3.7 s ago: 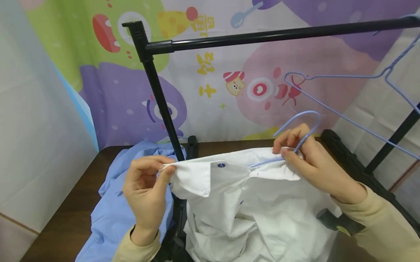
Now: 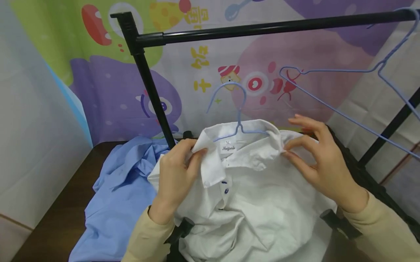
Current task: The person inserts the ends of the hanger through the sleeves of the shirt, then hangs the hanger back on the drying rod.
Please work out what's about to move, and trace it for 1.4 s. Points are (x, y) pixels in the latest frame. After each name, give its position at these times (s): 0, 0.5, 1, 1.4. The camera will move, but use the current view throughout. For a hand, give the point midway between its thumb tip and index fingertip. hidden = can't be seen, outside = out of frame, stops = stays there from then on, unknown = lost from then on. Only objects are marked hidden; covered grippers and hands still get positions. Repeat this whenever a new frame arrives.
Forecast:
light blue wire hanger: hidden (256, 140) (282, 124) (299, 115)
white collared shirt: hidden (253, 203) (261, 198) (265, 193)

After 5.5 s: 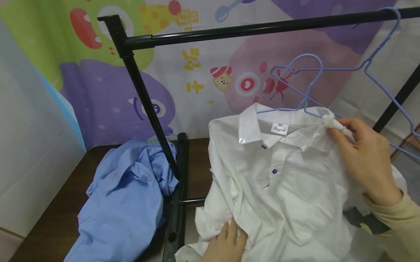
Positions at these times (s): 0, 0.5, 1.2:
light blue wire hanger: (306, 100) (308, 100) (350, 48)
white collared shirt: (281, 186) (283, 186) (296, 138)
left hand: (239, 230) (234, 227) (225, 168)
right hand: (325, 126) (328, 126) (360, 81)

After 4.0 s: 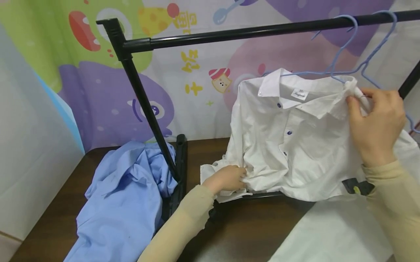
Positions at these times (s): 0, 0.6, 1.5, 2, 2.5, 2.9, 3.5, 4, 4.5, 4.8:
blue collared shirt: (121, 201) (121, 201) (121, 201) (121, 201) (121, 201) (121, 201) (125, 193) (126, 194) (127, 194) (131, 190)
left hand: (243, 176) (224, 166) (171, 150) (135, 145) (122, 149) (129, 152) (132, 157) (129, 160) (121, 153) (115, 151)
right hand: (347, 95) (335, 107) (310, 125) (270, 130) (216, 145) (180, 170) (153, 192) (149, 195) (155, 192) (165, 176)

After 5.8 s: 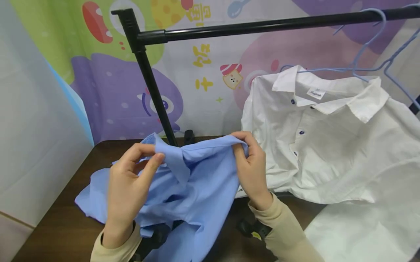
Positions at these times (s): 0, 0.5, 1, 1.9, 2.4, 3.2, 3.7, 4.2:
blue collared shirt: (177, 196) (180, 207) (182, 203) (195, 198) (207, 198) (216, 198) (231, 195) (249, 186)
left hand: (163, 151) (194, 163) (175, 153) (179, 162) (196, 172) (207, 189) (226, 185) (246, 174)
right hand: (228, 138) (204, 169) (222, 160) (255, 142) (271, 133) (282, 129) (298, 115) (305, 92)

